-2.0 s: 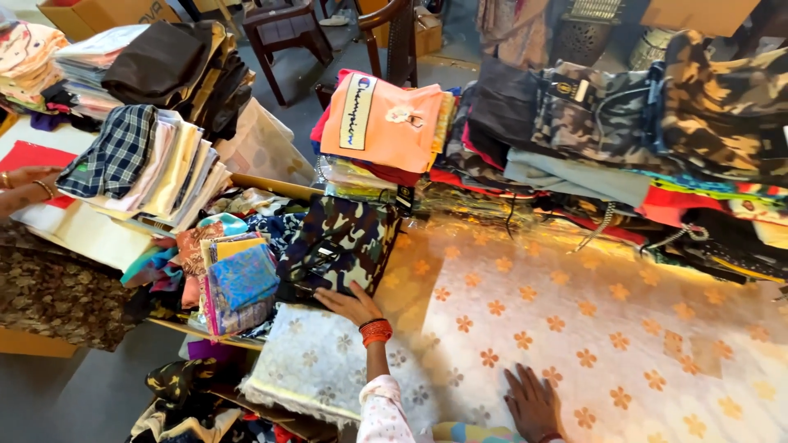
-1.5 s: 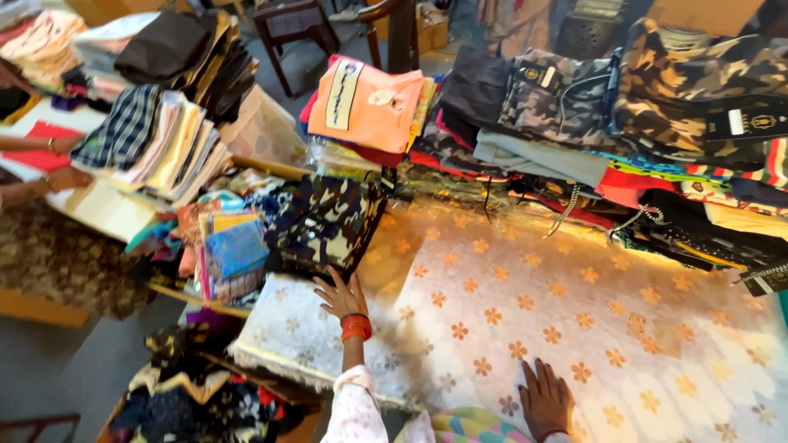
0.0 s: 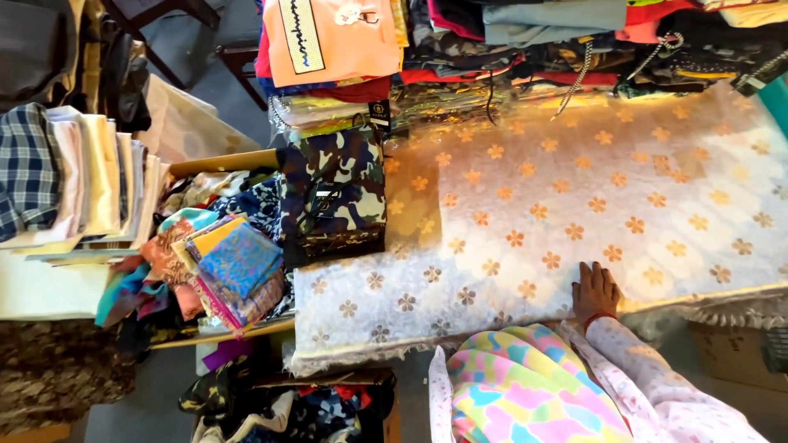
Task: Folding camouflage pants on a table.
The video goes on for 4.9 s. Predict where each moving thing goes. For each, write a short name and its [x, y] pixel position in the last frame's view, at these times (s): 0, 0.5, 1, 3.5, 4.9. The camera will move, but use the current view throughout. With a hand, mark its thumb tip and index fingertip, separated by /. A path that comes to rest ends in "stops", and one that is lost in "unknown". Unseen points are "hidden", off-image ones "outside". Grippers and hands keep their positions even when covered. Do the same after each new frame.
green and tan camouflage pants: hidden hidden [418, 349] outside outside
right hand: [574, 285]/[584, 261] [571, 288]/[582, 264] [568, 295]/[581, 272] outside outside

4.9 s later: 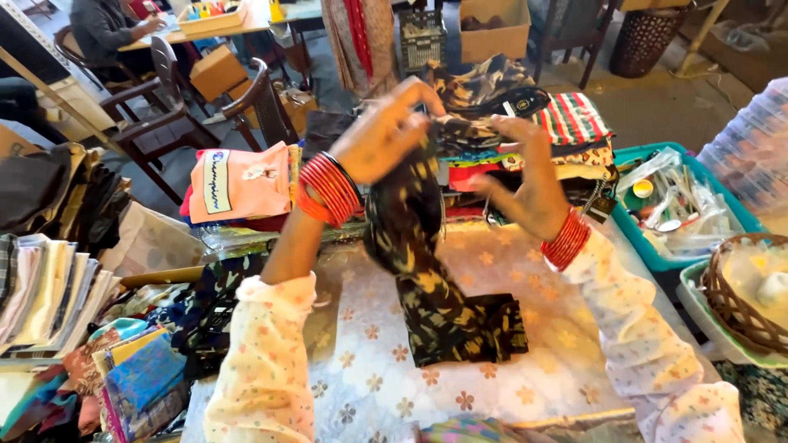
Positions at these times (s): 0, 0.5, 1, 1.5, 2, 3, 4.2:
green and tan camouflage pants: [425, 277] [439, 278] [435, 267] [413, 278] [410, 269] [446, 326] [440, 322]
left hand: [420, 115]/[431, 105] [427, 240]/[425, 183] [370, 226]/[362, 183] [366, 164]/[372, 153] [315, 173]/[315, 159] [403, 271]/[402, 274] [416, 304]/[403, 228]
right hand: [476, 176]/[502, 121] [454, 220]/[439, 165] [471, 178]/[460, 141] [464, 288]/[423, 238] [466, 262]/[458, 237] [460, 285]/[460, 275] [435, 291]/[436, 277]

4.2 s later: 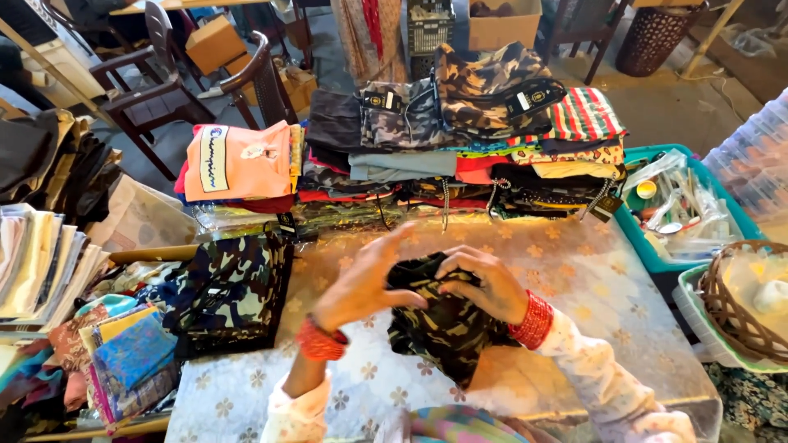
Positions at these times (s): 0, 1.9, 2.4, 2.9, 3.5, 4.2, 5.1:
green and tan camouflage pants: [446, 320] [348, 172] [429, 262] [462, 310] [457, 324] [461, 324] [473, 310]
right hand: [441, 289]/[442, 274] [491, 308]/[495, 301] [646, 292]/[640, 282] [650, 319]/[674, 328] [645, 321]/[660, 317] [619, 301]/[607, 275] [635, 282]/[631, 275]

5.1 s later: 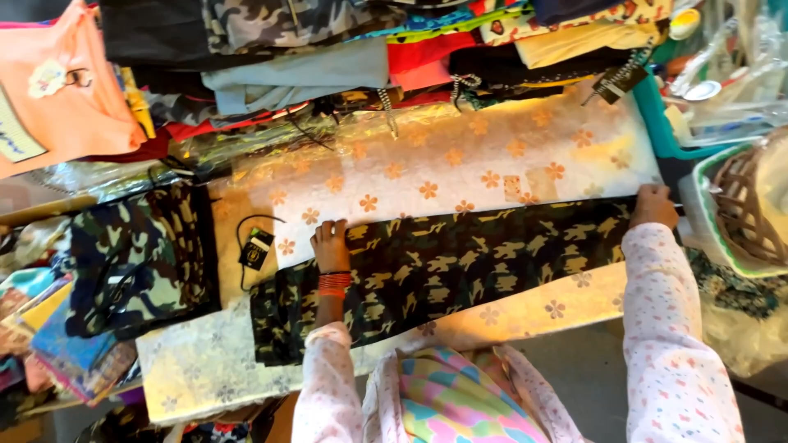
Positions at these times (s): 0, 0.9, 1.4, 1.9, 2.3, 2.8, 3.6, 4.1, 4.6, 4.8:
left hand: [348, 234]/[347, 228] [322, 295]/[298, 284] [297, 299]/[272, 289] [367, 310]/[351, 289] [284, 337]/[263, 333] [293, 354]/[266, 377] [293, 350]/[286, 347] [305, 356]/[290, 343] [294, 352]/[287, 344] [291, 347]/[287, 341]
right hand: [643, 203]/[640, 193] [615, 211]/[643, 193] [607, 214]/[640, 197] [556, 242]/[568, 215] [632, 225]/[658, 206] [644, 239]/[658, 244] [660, 221]/[660, 223] [650, 224]/[666, 229] [649, 217]/[657, 218] [651, 216]/[651, 219]

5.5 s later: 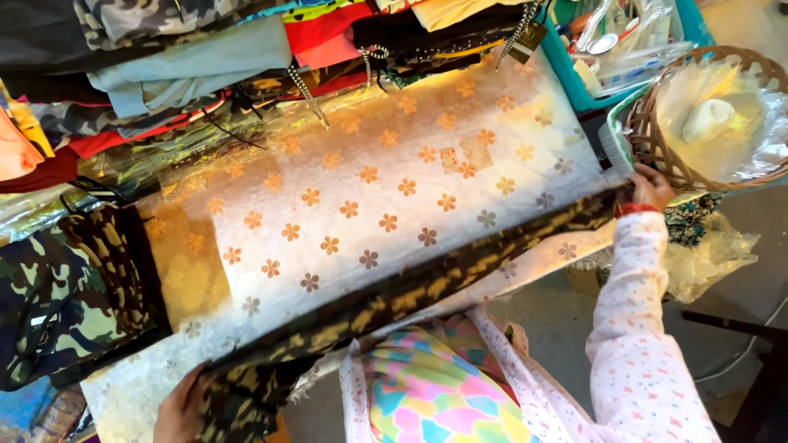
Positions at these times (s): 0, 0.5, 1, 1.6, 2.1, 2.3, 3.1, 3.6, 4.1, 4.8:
green and tan camouflage pants: [412, 289] [398, 258] [392, 245] [393, 243] [392, 236] [396, 241] [408, 254] stops
left hand: [202, 381]/[203, 362] [213, 296]/[209, 290] [259, 266]/[223, 263] [399, 303]/[391, 293] [382, 292]/[385, 285] [385, 302]/[386, 293] [421, 222]/[415, 214] [411, 213]/[412, 205] [441, 229]/[449, 215] [473, 233]/[478, 201]
right hand: [632, 172]/[636, 164] [570, 158]/[575, 146] [563, 147]/[589, 126] [576, 179]/[599, 181] [572, 166]/[591, 166] [589, 170]/[608, 164] [538, 213]/[573, 198] [547, 215]/[577, 195] [549, 210]/[583, 193] [492, 255]/[520, 232]

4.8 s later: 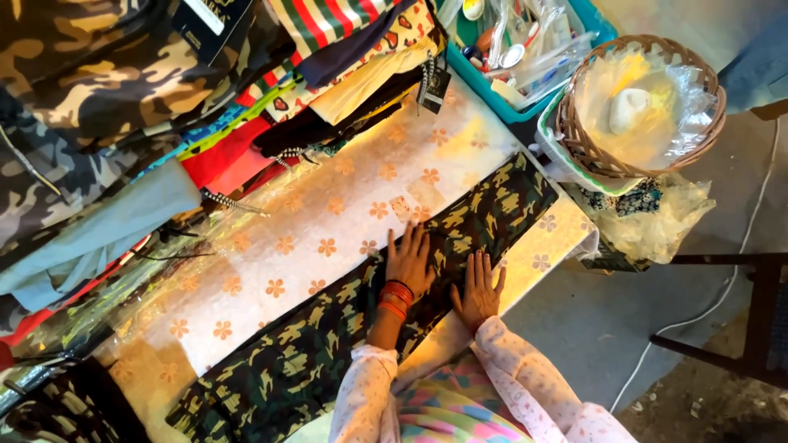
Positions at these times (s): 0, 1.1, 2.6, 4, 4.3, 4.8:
left hand: [430, 268]/[425, 234] [480, 220]/[490, 194] [480, 305]/[479, 273] [429, 328]/[414, 297] [396, 370]/[387, 341] [288, 359]/[260, 344]
right hand: [453, 285]/[473, 255] [491, 211]/[513, 188] [480, 180]/[501, 146] [424, 294]/[436, 257] [429, 295]/[444, 256] [436, 309]/[447, 265]

